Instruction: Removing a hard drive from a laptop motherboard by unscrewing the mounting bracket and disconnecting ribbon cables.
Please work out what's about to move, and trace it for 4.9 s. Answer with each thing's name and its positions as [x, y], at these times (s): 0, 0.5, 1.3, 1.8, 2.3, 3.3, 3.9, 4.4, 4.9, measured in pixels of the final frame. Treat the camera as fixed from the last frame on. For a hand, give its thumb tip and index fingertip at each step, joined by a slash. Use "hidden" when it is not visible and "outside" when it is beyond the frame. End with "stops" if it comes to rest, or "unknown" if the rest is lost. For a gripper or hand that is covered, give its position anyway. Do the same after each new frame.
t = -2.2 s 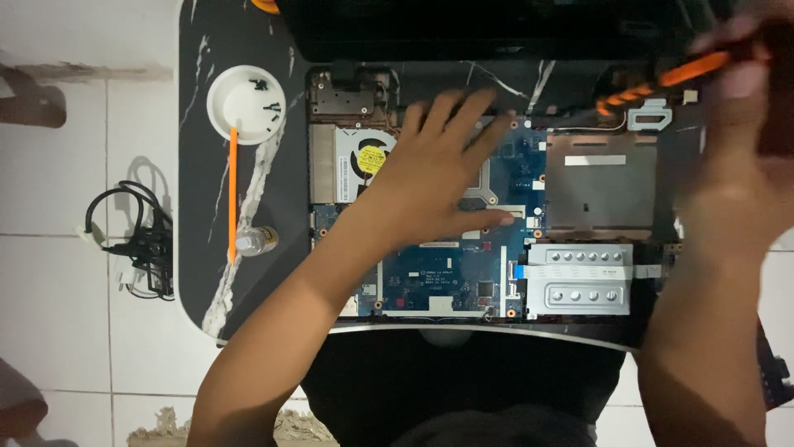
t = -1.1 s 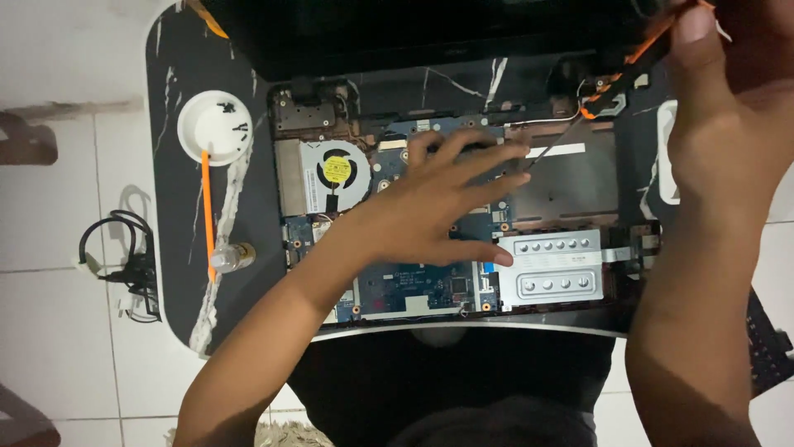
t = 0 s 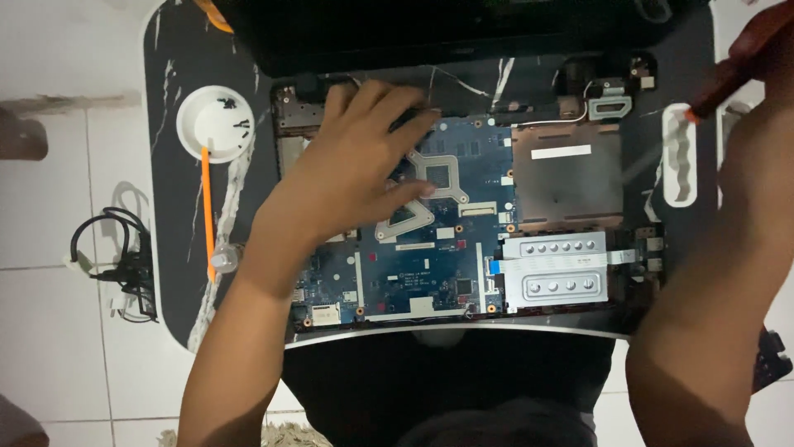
orange and black screwdriver: [720, 84] [568, 85] [550, 110] hidden hidden hidden hidden hidden hidden
left hand: [424, 181]/[435, 114] [385, 154]/[379, 107] [287, 107]/[293, 99] [284, 113]/[285, 102] [263, 217]/[220, 190] [299, 202]/[267, 149] [290, 201]/[274, 130] [292, 199]/[271, 146] [299, 200]/[273, 142]
right hand: [758, 53]/[741, 44] [573, 164]/[545, 140] [555, 185]/[539, 156] [555, 177]/[538, 156] [583, 160]/[574, 157] [568, 146]/[563, 134] [555, 160]/[542, 144] [563, 144]/[549, 135] [565, 137]/[540, 131]

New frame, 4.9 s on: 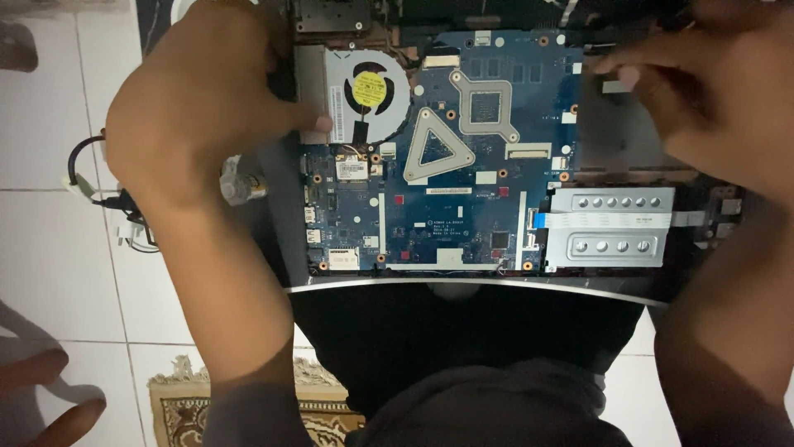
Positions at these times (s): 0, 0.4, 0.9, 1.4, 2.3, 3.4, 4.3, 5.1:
left hand: [310, 130]/[279, 53] [311, 130]/[279, 57] [307, 124]/[278, 53] [309, 127]/[277, 59] [305, 123]/[278, 57] [303, 136]/[271, 59] [304, 136]/[274, 64] [301, 140]/[270, 68]
right hand: [643, 65]/[611, 56] [637, 78]/[613, 57] [635, 87]/[615, 63] [631, 93]/[611, 63] [656, 91]/[638, 68] [666, 97]/[639, 71] [576, 247]/[565, 221] [586, 241]/[584, 219]

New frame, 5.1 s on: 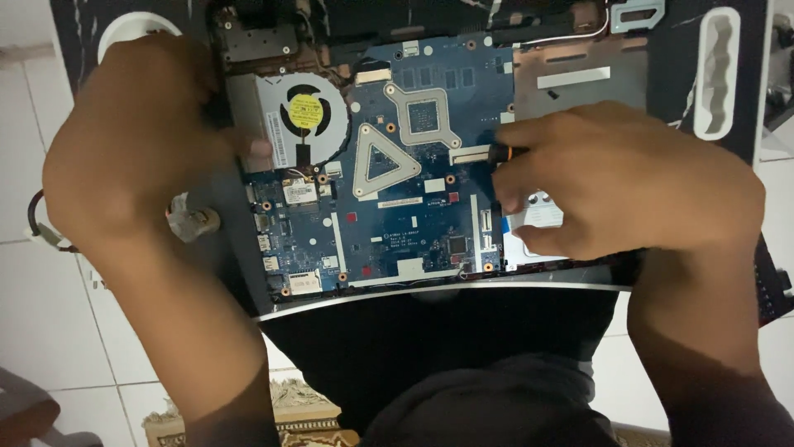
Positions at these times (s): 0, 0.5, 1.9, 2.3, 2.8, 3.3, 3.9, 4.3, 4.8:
orange and black screwdriver: [502, 153] [502, 157] [704, 173] [684, 168] [687, 158] [725, 175] [738, 251] [691, 231] [676, 218]
left hand: [248, 163]/[207, 95] [251, 160]/[204, 92] [241, 160]/[206, 100] [235, 161]/[188, 116] [233, 167]/[189, 120] [240, 156]/[199, 106] [245, 153]/[203, 97] [374, 156]/[381, 73] [465, 203]/[477, 161]
right hand: [541, 230]/[537, 208] [543, 237]/[537, 211] [659, 236]/[651, 194] [655, 219]/[648, 189] [661, 226]/[646, 198] [694, 234]/[652, 172] [765, 283]/outside [676, 251]/[748, 210] [690, 229]/[743, 192]

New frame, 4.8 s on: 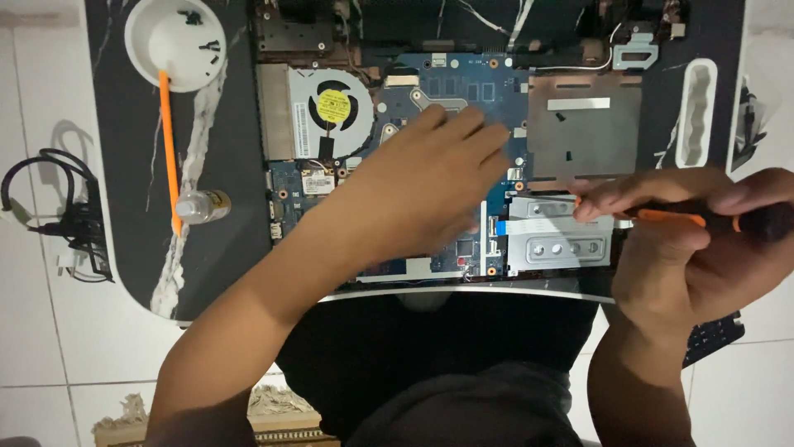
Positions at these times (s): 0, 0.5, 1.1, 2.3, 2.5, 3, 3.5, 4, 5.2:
orange and black screwdriver: [670, 215] [648, 216] [641, 203] [610, 199] [616, 196] [603, 194] [614, 201] [601, 205] hidden
left hand: [467, 202]/[484, 162] [462, 206]/[481, 164] [465, 212]/[482, 164] [481, 231]/[501, 182] [484, 232]/[501, 187] [489, 213]/[496, 191] [493, 203]/[494, 194] [489, 200]/[495, 198] [491, 202]/[513, 187]
right hand: [682, 224]/[725, 194] [617, 235]/[697, 192] [653, 188]/[676, 194] [639, 222]/[659, 216] [630, 209]/[644, 233] [669, 186]/[668, 210] [624, 234]/[652, 234] [661, 235]/[666, 248] [571, 243]/[590, 249]

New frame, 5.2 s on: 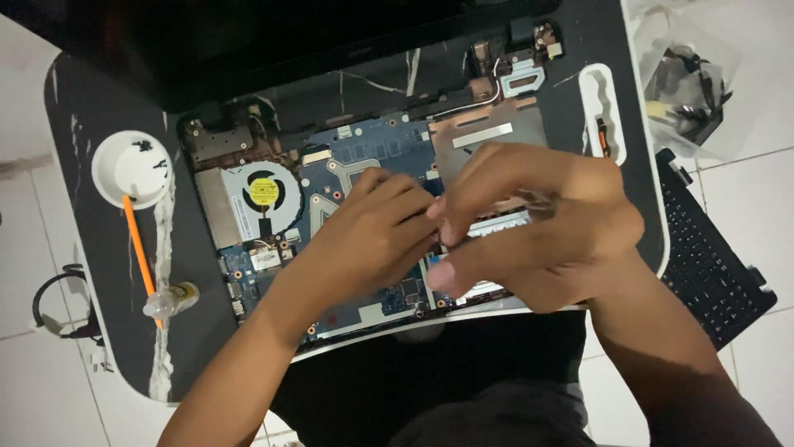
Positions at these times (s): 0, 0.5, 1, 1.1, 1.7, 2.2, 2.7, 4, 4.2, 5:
orange and black screwdriver: hidden [484, 227] [578, 162] [563, 118] [477, 163] [508, 98] [513, 95] [507, 105] [498, 107] [487, 108]
left hand: [428, 238]/[441, 222] [419, 242]/[437, 235] [434, 230]/[440, 222] [429, 227]/[440, 215] [434, 216]/[435, 204] [429, 207]/[430, 194] [424, 210]/[427, 196] [445, 280]/[444, 240] [454, 283]/[454, 230] [467, 296]/[461, 217]
right hand: [441, 282]/[451, 286] [480, 239]/[460, 277] [592, 157]/[596, 124] [546, 172]/[518, 159] [455, 200]/[441, 198] [521, 155]/[505, 142] [527, 154]/[503, 134] [516, 161]/[495, 143] [510, 161]/[492, 143] [496, 153]/[484, 149]

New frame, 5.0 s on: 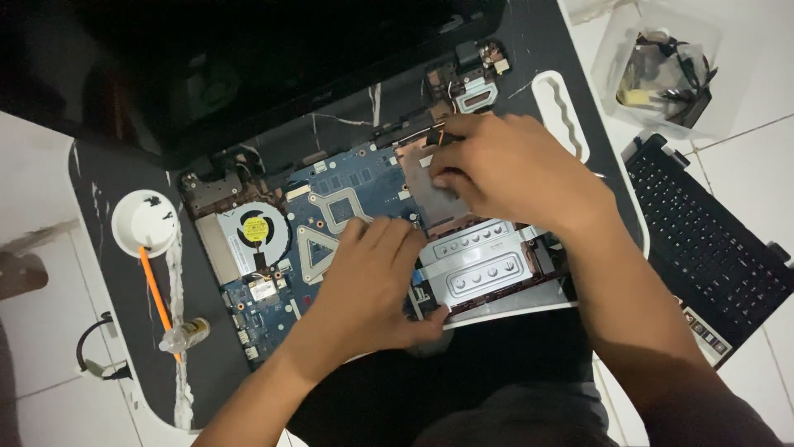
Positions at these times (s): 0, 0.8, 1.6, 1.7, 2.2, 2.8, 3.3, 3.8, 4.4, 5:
orange and black screwdriver: [440, 137] [442, 139] [442, 138] [441, 139] [441, 139] [444, 138] [488, 146] [573, 347] [531, 341] [528, 360]
right hand: [455, 175]/[445, 173] [451, 176]/[445, 173] [451, 176]/[447, 175] [451, 177]/[448, 174] [453, 178]/[446, 173] [451, 177]/[443, 171] [470, 164]/[449, 108] [577, 354]/[592, 354] [546, 365]/[556, 326] [527, 368]/[535, 365]

